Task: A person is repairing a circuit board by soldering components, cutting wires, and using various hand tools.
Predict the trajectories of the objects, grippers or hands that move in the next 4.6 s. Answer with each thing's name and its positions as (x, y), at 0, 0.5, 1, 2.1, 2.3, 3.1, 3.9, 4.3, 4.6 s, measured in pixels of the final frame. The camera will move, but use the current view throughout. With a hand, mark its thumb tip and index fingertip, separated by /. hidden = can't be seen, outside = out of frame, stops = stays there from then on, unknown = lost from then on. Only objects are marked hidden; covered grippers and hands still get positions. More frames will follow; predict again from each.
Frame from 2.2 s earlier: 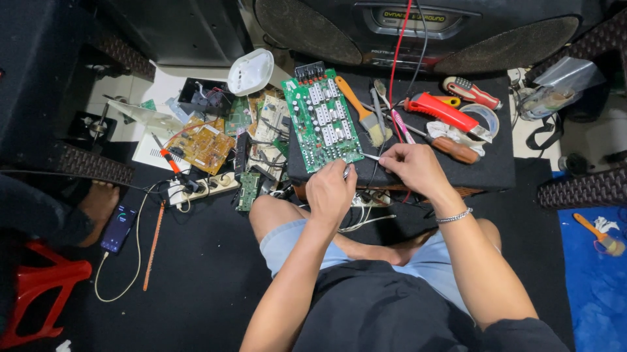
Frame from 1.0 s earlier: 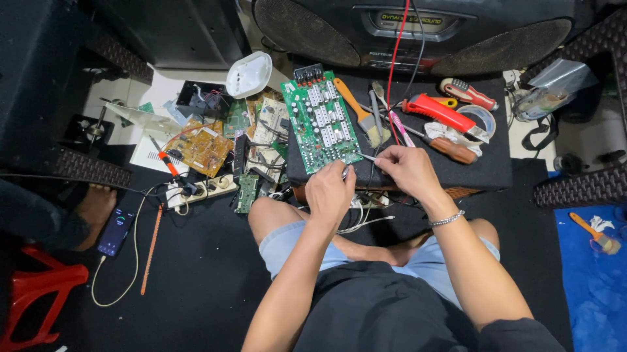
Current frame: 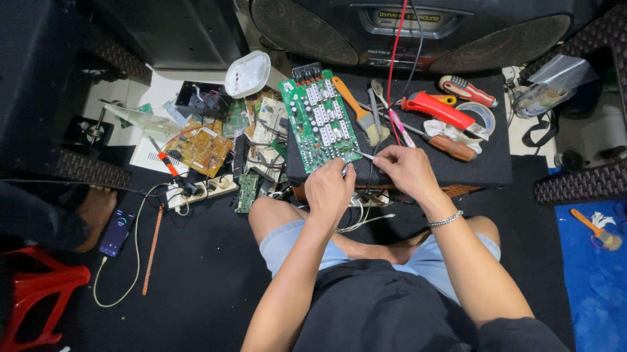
small coil of solder wire: (344, 171) (344, 171) (344, 172) (345, 172) (346, 172) (346, 171) (356, 121) (334, 157) (330, 159)
left hand: (349, 167)/(341, 176) (349, 167)/(343, 175) (351, 168)/(342, 176) (351, 169)/(344, 177) (350, 169)/(345, 177) (352, 168)/(345, 177) (355, 121)/(348, 125) (339, 149)/(337, 152) (341, 153)/(335, 156)

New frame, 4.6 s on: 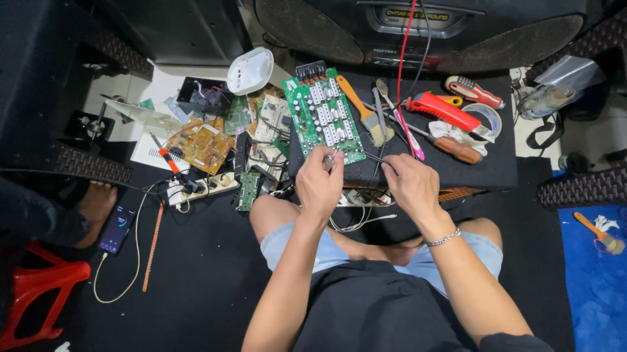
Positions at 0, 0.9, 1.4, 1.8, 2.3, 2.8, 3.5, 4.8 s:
small coil of solder wire: (329, 160) (341, 150) (339, 151) (340, 156) (338, 157) (339, 158) (344, 161) (345, 161)
left hand: (340, 154)/(334, 157) (361, 148)/(362, 149) (358, 141)/(363, 147) (358, 141)/(363, 144) (355, 142)/(359, 143) (357, 142)/(362, 141) (361, 147)/(363, 147) (368, 153)/(375, 144)

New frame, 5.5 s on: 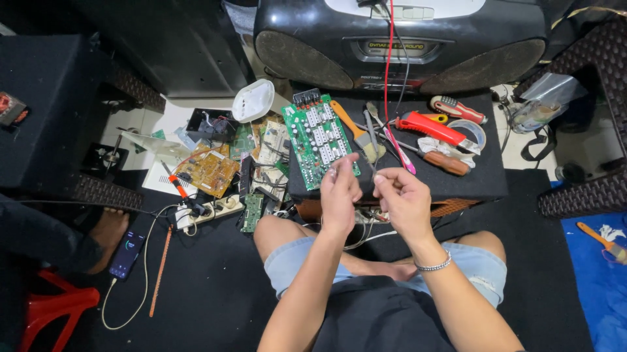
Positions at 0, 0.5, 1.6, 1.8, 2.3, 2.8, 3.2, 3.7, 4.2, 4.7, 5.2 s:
metal tweezers: (373, 170) (396, 162) (377, 174) (369, 179) (353, 191) (353, 186) (377, 183) (370, 188) stops
orange and black soldering iron: hidden hidden (495, 144) (495, 144) (453, 154) (480, 146) (557, 142) (446, 152) (441, 153) stops
small coil of solder wire: (332, 173) hidden (359, 124) stops
left hand: (346, 161)/(355, 154) (376, 132)/(345, 120) (376, 157)/(375, 154) (363, 162)/(364, 159) (343, 173)/(347, 172) (344, 169)/(348, 168) (370, 158)/(375, 160) (366, 157)/(369, 154) stops
right hand: (381, 180)/(376, 178) (402, 170)/(397, 169) (540, 164)/(530, 160) (514, 169)/(499, 170) (460, 170)/(451, 166) (485, 161)/(481, 167) (573, 172)/(561, 168) (480, 153)/(468, 147) (474, 152)/(463, 148) (465, 153)/(456, 148) (464, 154)/(454, 150)

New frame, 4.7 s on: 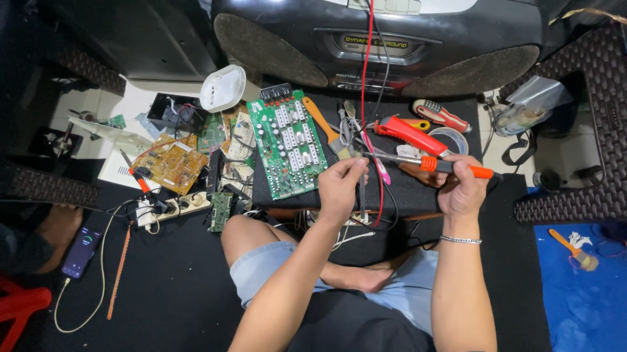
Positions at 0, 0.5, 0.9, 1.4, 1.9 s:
metal tweezers: (362, 194) (361, 195) (356, 196) (347, 196) (331, 205)
orange and black soldering iron: (433, 164) (431, 167) (431, 167) (512, 167) (440, 148)
left hand: (361, 163)/(364, 160) (360, 164)/(363, 161) (355, 166)/(358, 163) (345, 169)/(346, 167) (323, 178)/(328, 177)
right hand: (459, 163)/(450, 156) (458, 164)/(448, 158) (458, 166)/(448, 159) (522, 177)/(507, 182) (448, 157)/(435, 157)

